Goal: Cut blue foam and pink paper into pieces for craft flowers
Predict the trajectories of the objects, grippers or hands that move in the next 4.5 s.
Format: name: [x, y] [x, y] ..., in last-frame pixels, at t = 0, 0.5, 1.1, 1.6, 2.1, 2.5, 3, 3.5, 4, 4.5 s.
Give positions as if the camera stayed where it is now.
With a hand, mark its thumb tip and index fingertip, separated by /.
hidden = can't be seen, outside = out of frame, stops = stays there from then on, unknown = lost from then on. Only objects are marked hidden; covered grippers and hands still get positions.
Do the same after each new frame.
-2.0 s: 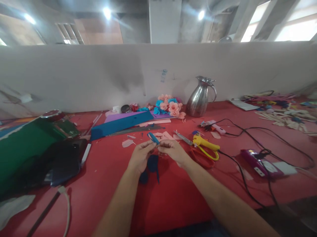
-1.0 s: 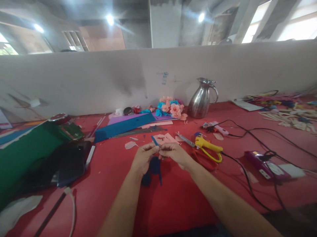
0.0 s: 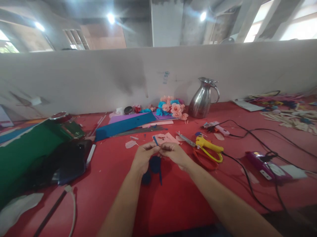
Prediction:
thin rolled blue flower core: [156, 141] [156, 140] [157, 141] [158, 140] [156, 140] [158, 142] [146, 135] [137, 133] [148, 135] [147, 135]
left hand: [161, 148]/[159, 150] [160, 147]/[159, 149] [153, 141]/[152, 141] [155, 143]/[152, 145] [159, 145]/[159, 144] [161, 147]/[160, 147] [153, 141]/[151, 144] [143, 138]/[141, 141] [150, 141]/[148, 144] [150, 141]/[149, 144]
right hand: [157, 151]/[159, 154] [157, 151]/[159, 153] [158, 150]/[160, 151] [158, 148]/[159, 150] [157, 148]/[159, 151] [157, 149]/[158, 152] [160, 151]/[157, 153] [159, 159]/[158, 155] [164, 161]/[160, 164] [161, 168]/[157, 168]

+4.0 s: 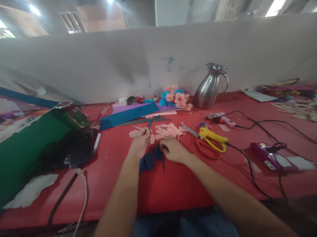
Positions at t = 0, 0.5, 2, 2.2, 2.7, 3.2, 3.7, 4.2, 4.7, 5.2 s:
thin rolled blue flower core: [150, 124] [150, 124] [156, 133] [156, 133] [156, 132] [153, 131] [153, 131] [153, 131] [153, 131] [156, 132]
blue foam petal: [158, 153] [157, 155] [158, 148] [158, 147] [163, 138] [160, 137] [160, 138] [161, 135] [162, 135] [162, 131]
left hand: [152, 130]/[151, 133] [152, 130]/[151, 133] [160, 144]/[159, 141] [160, 143]/[159, 140] [163, 137]/[162, 135] [161, 138]/[159, 135] [161, 137]/[159, 135] [161, 137]/[160, 134] [161, 137]/[160, 134] [167, 136]/[165, 136]
right hand: [166, 150]/[162, 152] [163, 156]/[159, 155] [162, 144]/[160, 145] [163, 143]/[161, 145] [165, 135]/[164, 135] [163, 138]/[163, 140] [162, 139]/[162, 140] [165, 137]/[164, 138] [165, 137]/[164, 138] [166, 139]/[161, 136]

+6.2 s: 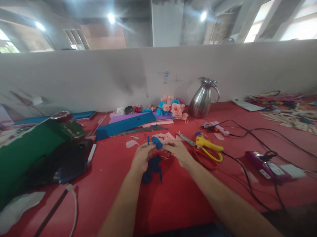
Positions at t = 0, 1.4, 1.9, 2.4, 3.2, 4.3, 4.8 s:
thin rolled blue flower core: [149, 140] [151, 143] [152, 143] [151, 142] [151, 143] [151, 142] [153, 150]
left hand: [156, 145]/[155, 150] [161, 146]/[160, 147] [161, 147]/[161, 148] [159, 146]/[159, 147] [160, 145]/[160, 145] [159, 145]/[159, 146] [158, 149]/[159, 149]
right hand: [164, 148]/[161, 147] [163, 143]/[163, 143] [163, 146]/[163, 145] [163, 144]/[165, 143] [164, 149]/[156, 143] [162, 148]/[156, 145] [161, 148]/[157, 147]

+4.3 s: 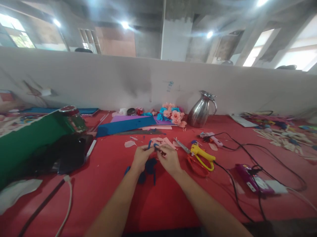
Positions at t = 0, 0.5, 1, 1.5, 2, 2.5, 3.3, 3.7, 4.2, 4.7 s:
thin rolled blue flower core: [150, 144] [150, 152] [149, 151] [135, 145] [142, 149] [148, 152] [171, 163] [171, 164] stops
blue foam petal: [156, 147] [154, 151] [155, 151] [148, 145] [152, 156] [160, 159] [173, 178] stops
yellow hot glue gun: [199, 151] [199, 151] [199, 151] [199, 151] [199, 151] [199, 151] [198, 181] [194, 179] [196, 178] [198, 178]
left hand: [156, 148]/[157, 149] [155, 152]/[156, 152] [154, 152]/[155, 153] [144, 147]/[143, 146] [153, 150]/[152, 146] [159, 154]/[158, 156] [172, 173]/[172, 174] stops
right hand: [159, 151]/[154, 147] [158, 151]/[155, 150] [159, 150]/[156, 151] [157, 158]/[151, 158] [154, 153]/[153, 154] [194, 153]/[193, 145] [199, 191]/[196, 192] [194, 187]/[197, 192] [196, 186]/[201, 193] [198, 185]/[204, 193]

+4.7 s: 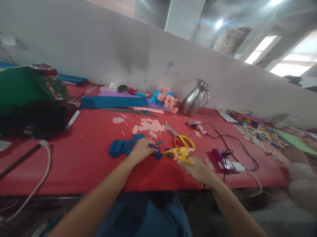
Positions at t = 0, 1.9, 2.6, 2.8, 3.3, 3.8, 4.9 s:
thin rolled blue flower core: [157, 144] hidden [140, 124] [138, 123] [148, 127] [148, 129] [145, 129]
blue foam petal: [158, 155] hidden [154, 123] [151, 126] [152, 127] [152, 128] [150, 128]
yellow hot glue gun: [179, 154] [180, 135] [186, 137] stops
right hand: [178, 160]/[182, 167] [176, 138]/[174, 131] [159, 121]/[156, 123] [156, 123]/[154, 125] [158, 124]/[154, 125] [155, 125]/[152, 126] [156, 127]/[155, 127]

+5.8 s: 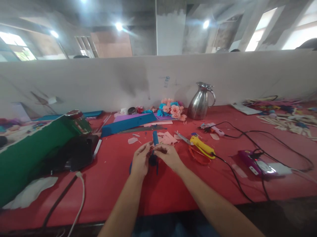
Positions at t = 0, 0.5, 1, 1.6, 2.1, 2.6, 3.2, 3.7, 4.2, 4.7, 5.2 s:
thin rolled blue flower core: [155, 140] [154, 141] [154, 141] [153, 140] [153, 142] [152, 142] [151, 143] [149, 142] [151, 144] [154, 148] [152, 145]
blue foam petal: [156, 138] [155, 140] [154, 140] [153, 139] [152, 141] [152, 142] [151, 143] [149, 142] [151, 144] [154, 148] [152, 145]
left hand: [151, 144]/[152, 143] [154, 146]/[152, 146] [153, 146]/[152, 147] [154, 147]/[153, 147] [154, 147]/[153, 149] [155, 148]/[154, 149] [155, 148]/[154, 150] [155, 149]/[152, 152] [156, 150]/[155, 151] [158, 152]/[156, 150] [154, 148]/[153, 147]
right hand: [155, 152]/[153, 151] [155, 154]/[152, 153] [155, 154]/[153, 153] [155, 152]/[153, 152] [155, 155]/[153, 155] [155, 156]/[153, 156] [155, 156]/[153, 157] [153, 156]/[153, 157] [153, 155]/[155, 156] [154, 153]/[153, 153] [160, 148]/[158, 147]

